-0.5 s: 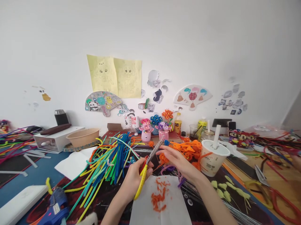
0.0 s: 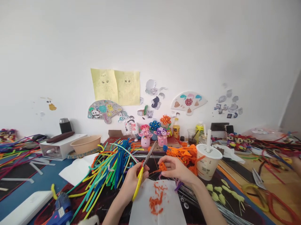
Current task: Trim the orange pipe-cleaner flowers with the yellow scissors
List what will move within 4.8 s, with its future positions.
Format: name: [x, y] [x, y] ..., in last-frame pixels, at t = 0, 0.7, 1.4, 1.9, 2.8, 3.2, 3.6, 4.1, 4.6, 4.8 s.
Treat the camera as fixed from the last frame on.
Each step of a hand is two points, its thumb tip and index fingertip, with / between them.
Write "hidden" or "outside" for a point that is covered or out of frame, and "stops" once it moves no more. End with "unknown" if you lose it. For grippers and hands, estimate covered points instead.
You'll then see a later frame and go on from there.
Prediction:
scissors with yellow and red handles: [143, 165] [141, 166] [143, 178] [145, 180] stops
orange pipe-cleaner flower: [162, 167] [163, 159] [166, 155] stops
left hand: [150, 173]/[148, 173] [146, 171]/[142, 172] [144, 184]/[138, 181] [143, 187]/[137, 187] [145, 188]/[139, 192] [145, 188]/[139, 193] [145, 188]/[138, 195] [145, 191]/[139, 194] [142, 194]/[139, 191] [142, 193]/[139, 191]
right hand: [161, 176]/[160, 165] [163, 161]/[161, 156] [170, 158]/[166, 153] stops

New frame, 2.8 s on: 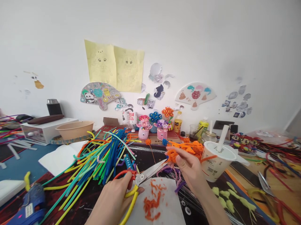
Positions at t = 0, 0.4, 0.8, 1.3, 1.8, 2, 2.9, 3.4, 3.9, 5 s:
left hand: [139, 186]/[131, 191] [139, 186]/[131, 193] [139, 187]/[130, 195] [138, 190]/[131, 194] [134, 193]/[131, 190] [135, 192]/[131, 190] [138, 192]/[131, 193] [138, 191]/[130, 194] [136, 190]/[132, 188] [136, 189]/[131, 194]

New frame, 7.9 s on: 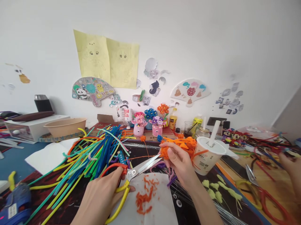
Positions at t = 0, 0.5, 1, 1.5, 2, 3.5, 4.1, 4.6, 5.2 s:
orange pipe-cleaner flower: [165, 152] [165, 152] [166, 153] [166, 153] [166, 152] [165, 153] [166, 154] [165, 160] [166, 158]
right hand: [168, 149]/[161, 148] [168, 147]/[159, 147] [169, 149]/[161, 148] [169, 148]/[162, 149] [169, 147]/[161, 148] [168, 147]/[161, 149] [165, 145]/[163, 153] [161, 150]/[162, 162] [164, 147]/[160, 156]

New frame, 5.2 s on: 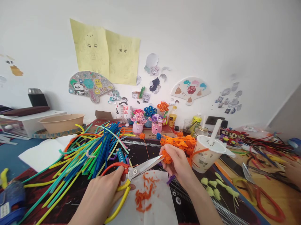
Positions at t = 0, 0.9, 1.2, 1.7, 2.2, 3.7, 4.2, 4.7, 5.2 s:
orange pipe-cleaner flower: [166, 156] [166, 155] [165, 154] [165, 155] [166, 154] [167, 151] [169, 149] stops
left hand: [127, 183]/[121, 180] [126, 185]/[121, 185] [125, 183]/[121, 180] [126, 185]/[121, 184] [127, 184]/[121, 187] [126, 189]/[120, 189] [124, 186]/[121, 184] [127, 188]/[124, 185] [129, 188]/[123, 191]
right hand: [164, 145]/[160, 154] [164, 144]/[159, 154] [164, 144]/[159, 154] [165, 144]/[159, 153] [166, 145]/[160, 152] [173, 149]/[166, 151] [174, 148]/[168, 151] [176, 150]/[171, 153] [176, 151]/[171, 154]

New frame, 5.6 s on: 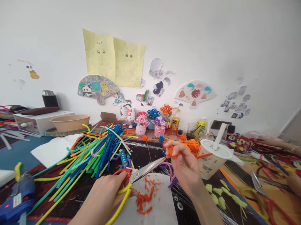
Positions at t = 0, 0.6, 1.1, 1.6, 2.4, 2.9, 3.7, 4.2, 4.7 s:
left hand: [131, 188]/[123, 192] [130, 184]/[123, 191] [125, 186]/[124, 181] [128, 187]/[123, 186] [128, 185]/[123, 189] stops
right hand: [179, 154]/[174, 158] [177, 153]/[172, 155] [173, 155]/[169, 148] [174, 155]/[173, 148] [175, 156]/[173, 148] [176, 155]/[174, 147] stops

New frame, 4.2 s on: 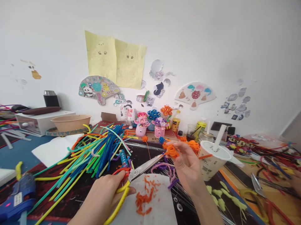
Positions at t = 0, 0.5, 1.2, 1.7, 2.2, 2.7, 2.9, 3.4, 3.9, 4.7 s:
orange pipe-cleaner flower: [171, 151] [171, 151] [171, 151] [171, 152] [171, 152] [170, 152] [171, 151] [169, 149] [171, 154] [171, 159]
left hand: [129, 186]/[123, 190] [130, 185]/[123, 190] [128, 186]/[124, 186] [130, 188]/[124, 191] [131, 188]/[125, 192] [130, 186]/[124, 193] [130, 188]/[123, 193] [124, 184]/[123, 176] [130, 183]/[122, 176] [129, 179]/[121, 176]
right hand: [178, 156]/[176, 146] [177, 156]/[176, 146] [178, 156]/[175, 146] [178, 157]/[175, 146] [177, 157]/[174, 147] [176, 157]/[175, 147] [177, 156]/[175, 146] [172, 149]/[168, 142] [171, 148]/[166, 150] [170, 147]/[170, 165]

